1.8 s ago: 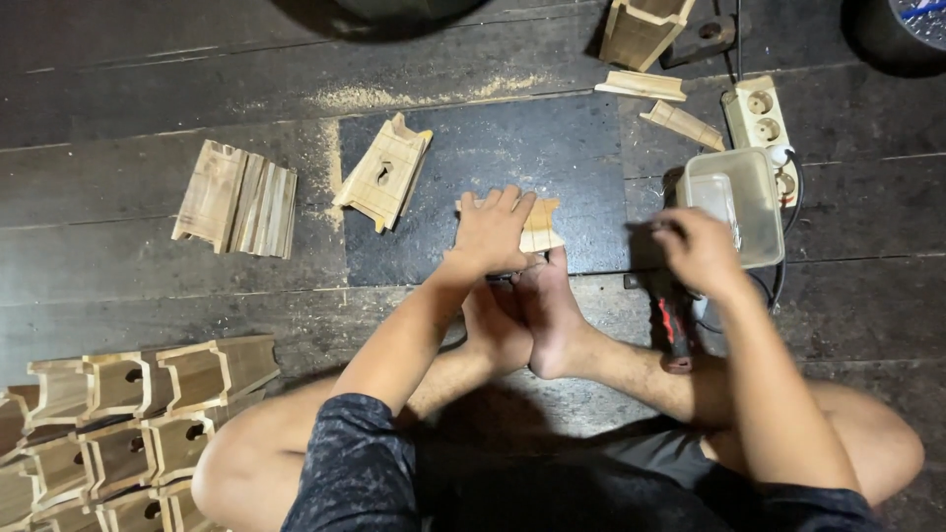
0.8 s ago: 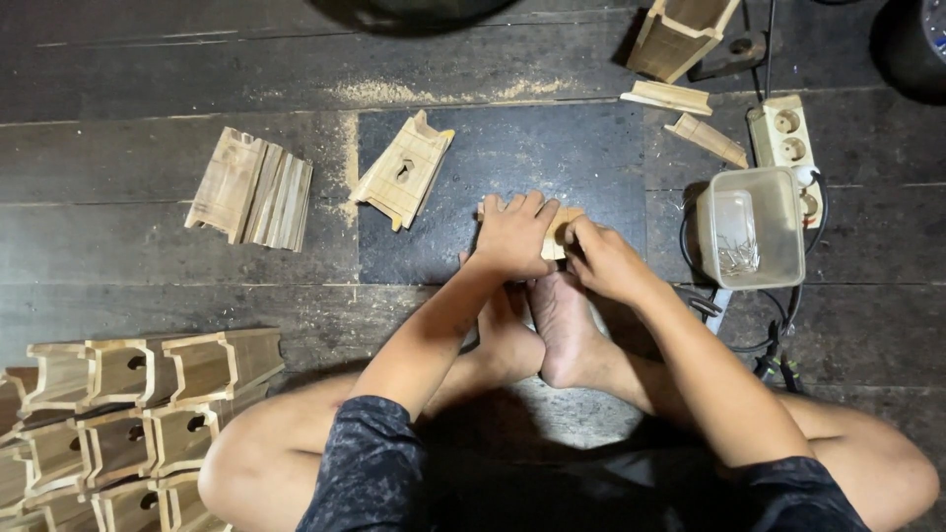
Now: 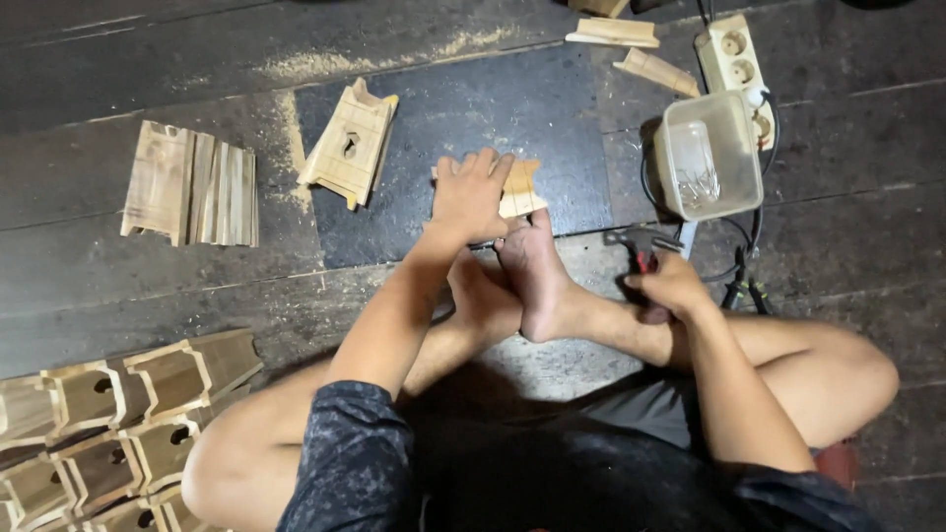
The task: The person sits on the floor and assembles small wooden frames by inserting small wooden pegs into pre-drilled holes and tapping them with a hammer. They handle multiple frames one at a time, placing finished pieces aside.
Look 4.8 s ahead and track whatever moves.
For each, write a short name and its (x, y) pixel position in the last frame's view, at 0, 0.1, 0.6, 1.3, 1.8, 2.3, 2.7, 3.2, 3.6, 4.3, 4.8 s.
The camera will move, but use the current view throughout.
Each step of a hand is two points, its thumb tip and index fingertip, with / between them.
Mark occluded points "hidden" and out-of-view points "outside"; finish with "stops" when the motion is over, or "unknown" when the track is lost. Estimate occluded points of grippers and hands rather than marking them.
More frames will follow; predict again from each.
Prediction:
claw hammer with red and black handle: (645, 260) (640, 254) (569, 229) (559, 236) (574, 229) (552, 230) (628, 244) (624, 268) stops
tapered wooden frame with keyhole: (507, 188) (507, 186) (505, 190) (505, 194) (506, 188) (506, 189) (504, 190) (499, 151) (501, 197) (504, 193) (502, 186)
left hand: (521, 225)/(509, 159) (521, 223)/(509, 157) (523, 228)/(509, 161) (526, 230)/(511, 165) (526, 228)/(509, 159) (525, 228)/(513, 163) (498, 213)/(518, 160) (497, 209)/(495, 149) (474, 237)/(486, 174) (471, 231)/(469, 218) (476, 236)/(468, 227)
right hand: (625, 279)/(641, 273) (623, 279)/(629, 262) (555, 258)/(563, 237) (555, 264)/(558, 226) (565, 264)/(574, 245) (540, 265)/(545, 245) (612, 272)/(634, 230) (687, 175)/(688, 155) (686, 186)/(683, 176) (571, 192)/(568, 187) (491, 220)/(477, 203)

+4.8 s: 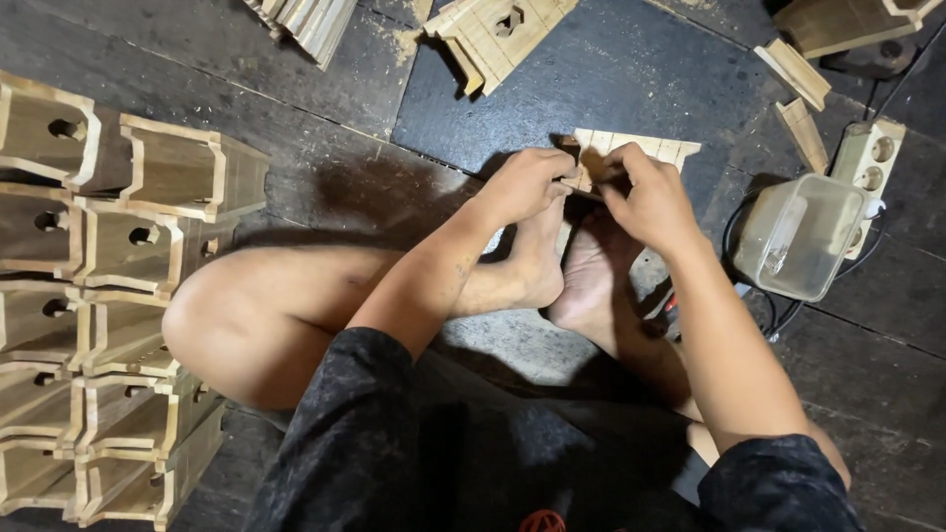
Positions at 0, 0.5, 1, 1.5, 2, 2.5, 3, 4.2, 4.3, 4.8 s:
claw hammer with red and black handle: (670, 301) (670, 301) (670, 301) (670, 301) (682, 287) (694, 274) (685, 290) (677, 287) (676, 287) (721, 296)
left hand: (570, 194)/(568, 181) (571, 195)/(573, 181) (574, 194)/(569, 184) (571, 194)/(573, 186) (571, 191)/(577, 183) (597, 186)/(598, 181) (602, 175)/(610, 166) (579, 185)/(601, 166) (579, 186)/(600, 166) (574, 177)/(612, 163)
right hand: (609, 188)/(610, 164) (600, 184)/(600, 161) (605, 189)/(605, 167) (591, 187)/(585, 170) (608, 209)/(639, 184) (678, 300)/(685, 295) (670, 320)/(683, 316) (666, 317)/(678, 312) (665, 317)/(677, 311) (669, 324)/(705, 311)

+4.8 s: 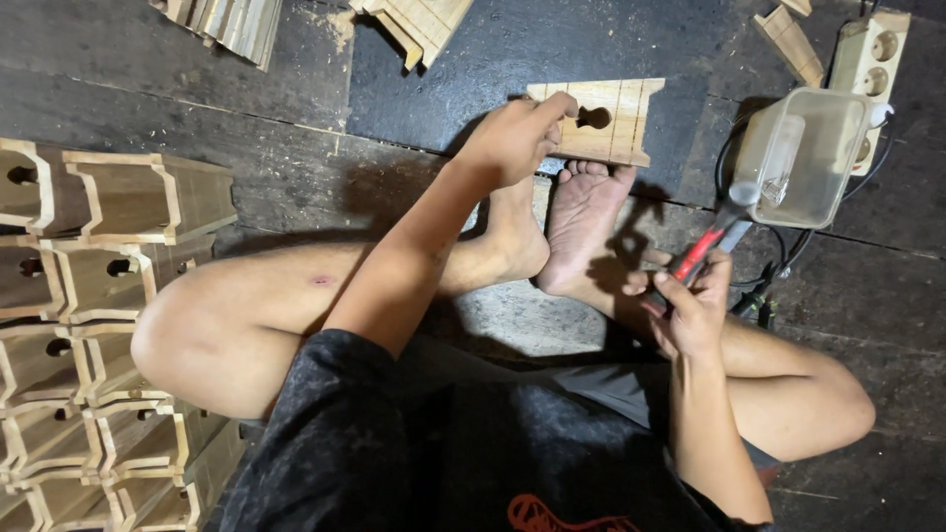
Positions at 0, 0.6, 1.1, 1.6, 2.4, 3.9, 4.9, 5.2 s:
claw hammer with red and black handle: (707, 241) (597, 170) (587, 187) (646, 196) (580, 186) (580, 175) (589, 184) (592, 220)
tapered wooden frame with keyhole: (594, 121) (598, 120) (590, 124) (595, 118) (596, 115) (597, 115) (603, 109) (594, 149)
left hand: (534, 140)/(572, 117) (533, 146)/(561, 113) (552, 104)/(566, 130) (544, 153)/(542, 129) (547, 152)/(529, 140) (525, 147)/(540, 148) (538, 132)/(538, 134) (546, 147)/(540, 118)
right hand: (656, 278)/(693, 260) (592, 214)/(600, 162) (587, 231)/(594, 182) (636, 241)/(665, 188) (588, 228)/(615, 180) (594, 225)/(613, 175) (593, 222)/(610, 198) (599, 237)/(607, 203)

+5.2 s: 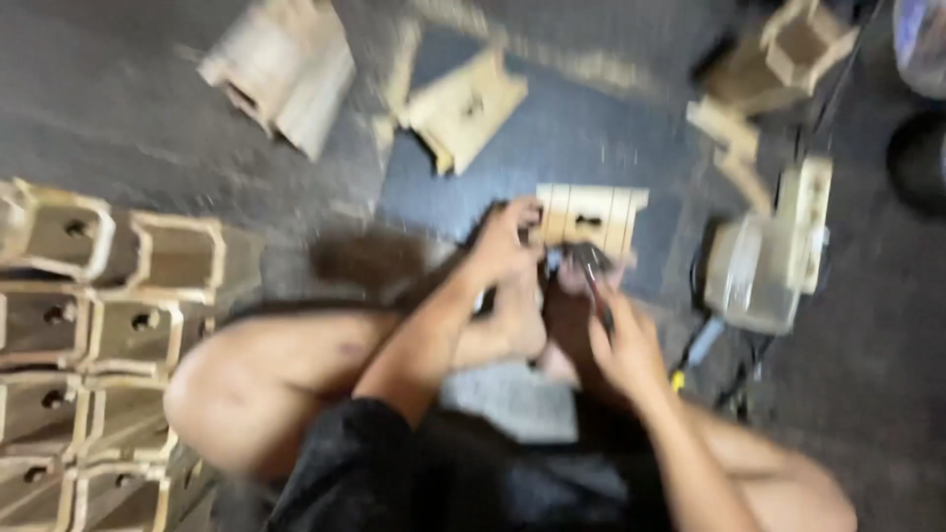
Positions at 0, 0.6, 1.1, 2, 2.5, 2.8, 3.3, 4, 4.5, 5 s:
claw hammer with red and black handle: (594, 281) (673, 299) (661, 308) (661, 308) (661, 308) (661, 308) (661, 308) (676, 284) (672, 257) (665, 262)
tapered wooden frame with keyhole: (588, 220) (588, 197) (583, 197) (586, 193) stops
left hand: (546, 216)/(542, 191) (564, 230)/(546, 144) (558, 229)/(526, 138) (578, 231)/(582, 156) (596, 239)/(615, 155) (596, 237)/(615, 158) (588, 233)/(615, 159) (597, 240)/(618, 156) (589, 223)/(620, 159) (594, 228)/(617, 160)
right hand: (596, 298)/(602, 268) (659, 314)/(670, 296) (725, 253)/(719, 237) (760, 252)/(759, 244) (659, 235)/(665, 227) (620, 220)/(623, 220) (609, 233)/(609, 232) (648, 308)/(663, 295) (653, 290)/(681, 251) (644, 291)/(672, 254)

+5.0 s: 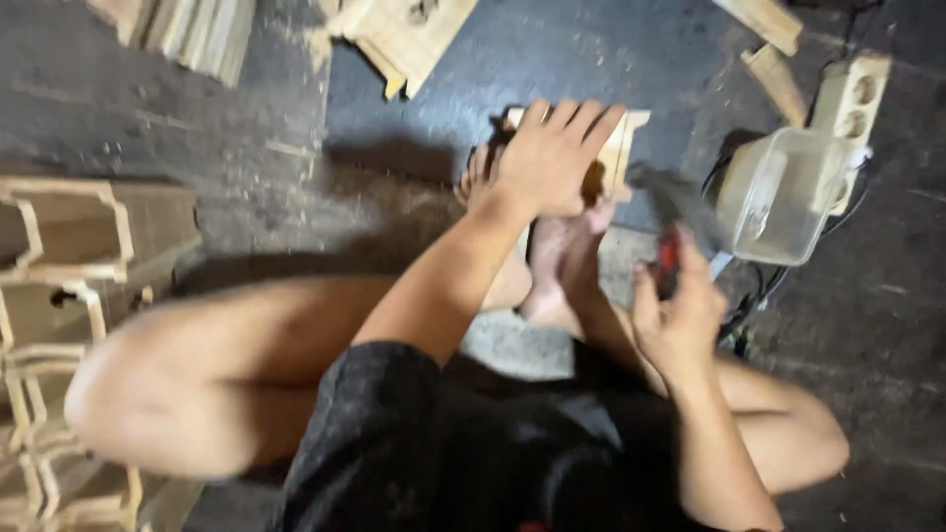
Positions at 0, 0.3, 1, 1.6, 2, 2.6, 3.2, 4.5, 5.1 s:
claw hammer with red and black handle: (670, 236) (673, 224) (642, 237) (641, 259) (681, 283) (659, 269) (673, 275) stops
tapered wooden frame with keyhole: (588, 151) (593, 129) (589, 144) (576, 144) (570, 164) (687, 230) (570, 135) (559, 152) (559, 149)
left hand: (589, 192)/(618, 107) (617, 190)/(621, 97) (575, 206)/(615, 110) (583, 200)/(604, 108) (561, 209)/(593, 135) (631, 291)/(637, 195) (564, 117)/(614, 105) (497, 185)/(551, 107) (509, 182)/(523, 131)
right hand: (644, 272)/(679, 228) (639, 272)/(669, 226) (628, 278)/(640, 241) (636, 294)/(650, 258) (654, 303)/(693, 257) (644, 301)/(669, 261) (711, 211)/(697, 206) (749, 196)/(754, 191) (539, 186)/(534, 174)

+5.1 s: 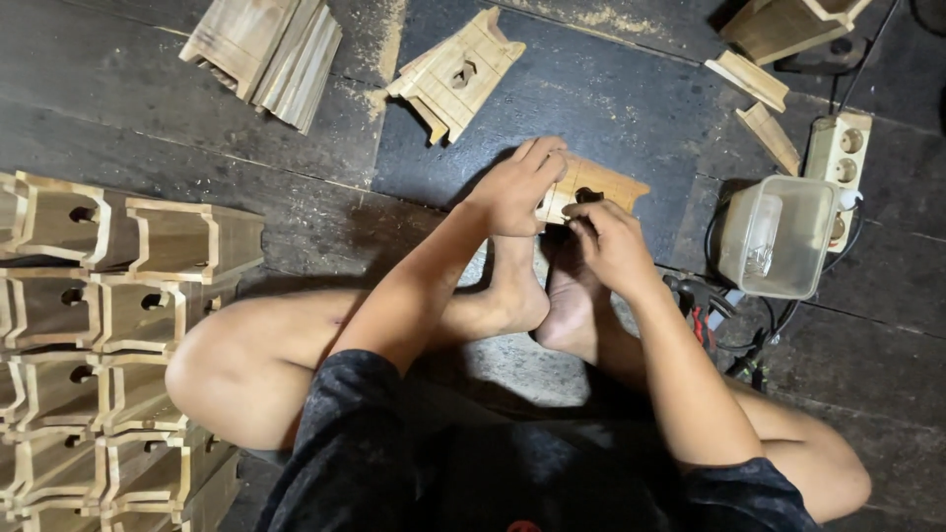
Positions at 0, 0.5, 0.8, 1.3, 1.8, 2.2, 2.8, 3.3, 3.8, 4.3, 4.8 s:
claw hammer with red and black handle: (696, 313) (696, 313) (696, 313) (695, 309) (635, 266) (596, 255) (601, 251) (592, 253) (627, 259) (591, 254) (591, 249)
left hand: (543, 221)/(556, 177) (539, 219)/(557, 175) (550, 234)/(565, 179) (561, 217)/(559, 214) (564, 219)/(562, 213) (556, 219)/(556, 210) (550, 225)/(534, 217) (546, 213)/(534, 207) (549, 203)/(544, 183) (549, 193)/(544, 177) (552, 191)/(547, 173)
right hand: (571, 224)/(566, 214) (560, 214)/(550, 207) (563, 225)/(569, 205) (672, 327)/(712, 307) (608, 299)/(639, 252) (577, 293)/(594, 252) (582, 282)/(616, 243) (576, 282)/(603, 243) (608, 287)/(651, 244) (579, 286)/(598, 245) (575, 279)/(597, 238)

